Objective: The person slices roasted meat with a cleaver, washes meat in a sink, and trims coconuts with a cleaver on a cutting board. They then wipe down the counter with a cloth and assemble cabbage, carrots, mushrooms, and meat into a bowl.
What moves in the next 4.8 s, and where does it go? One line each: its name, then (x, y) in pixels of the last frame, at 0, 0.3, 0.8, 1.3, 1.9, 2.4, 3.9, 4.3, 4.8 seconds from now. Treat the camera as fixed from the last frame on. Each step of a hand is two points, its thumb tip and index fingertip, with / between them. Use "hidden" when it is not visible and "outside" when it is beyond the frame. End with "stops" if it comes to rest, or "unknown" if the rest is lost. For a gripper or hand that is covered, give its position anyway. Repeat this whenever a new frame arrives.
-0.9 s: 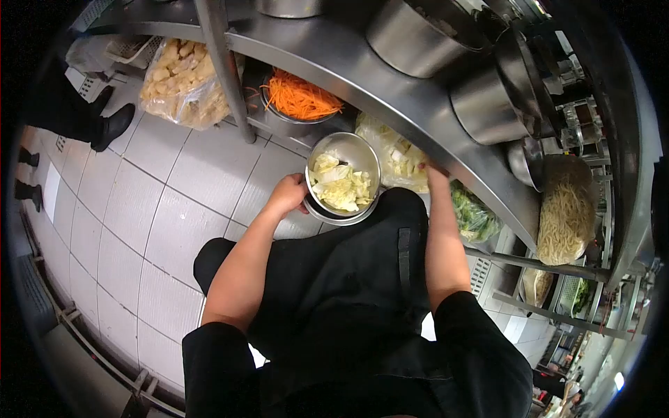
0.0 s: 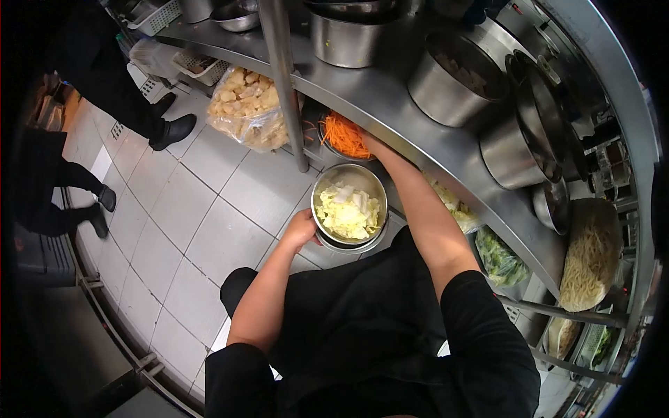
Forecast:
steel bowl of cabbage: (349, 205) (351, 199) (359, 215) (365, 240) (416, 257) (407, 257) (404, 235) (407, 237) (410, 237)
handful of shredded carrots: hidden hidden (368, 205) (365, 239) (425, 251) (416, 250) (417, 226) (420, 231) (421, 231)
left hand: (322, 214)/(327, 213) (324, 209)/(328, 208) (333, 214)/(337, 212) (332, 239)/(333, 229) (508, 107)/(496, 85) (492, 60)/(492, 42) (516, 126)/(510, 104) (565, 118)/(565, 106) (552, 92)/(547, 79)
right hand: (360, 120)/(365, 110) (399, 121)/(393, 119) (383, 205)/(385, 179) (409, 236)/(408, 233) (452, 254)/(454, 256) (444, 254)/(444, 257) (441, 232)/(444, 231) (445, 237)/(444, 233) (446, 237)/(444, 234)

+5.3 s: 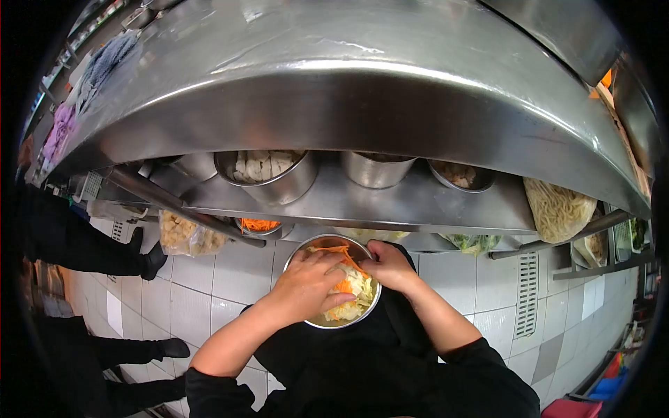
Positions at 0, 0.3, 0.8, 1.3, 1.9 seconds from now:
steel bowl of cabbage: (333, 281) (332, 280) (333, 271) (330, 277) (289, 199)
handful of shredded carrots: (342, 272) (338, 270) (340, 262) (334, 265) (297, 177)
handful of white mushroom strips: (324, 270) (327, 269) (325, 261) (318, 267) (255, 194)
handful of pale meat chunks: (309, 269) (305, 269) (306, 257) (300, 266) (213, 208)
left hand: (354, 290)/(343, 272) (388, 114)/(378, 91) (315, 165)/(325, 131) (265, 252)/(264, 243) (195, 215)/(224, 222)
right hand: (362, 260)/(368, 256) (364, 260)/(371, 256) (366, 255)/(370, 253) (357, 255)/(365, 253) (331, 133)/(358, 126)

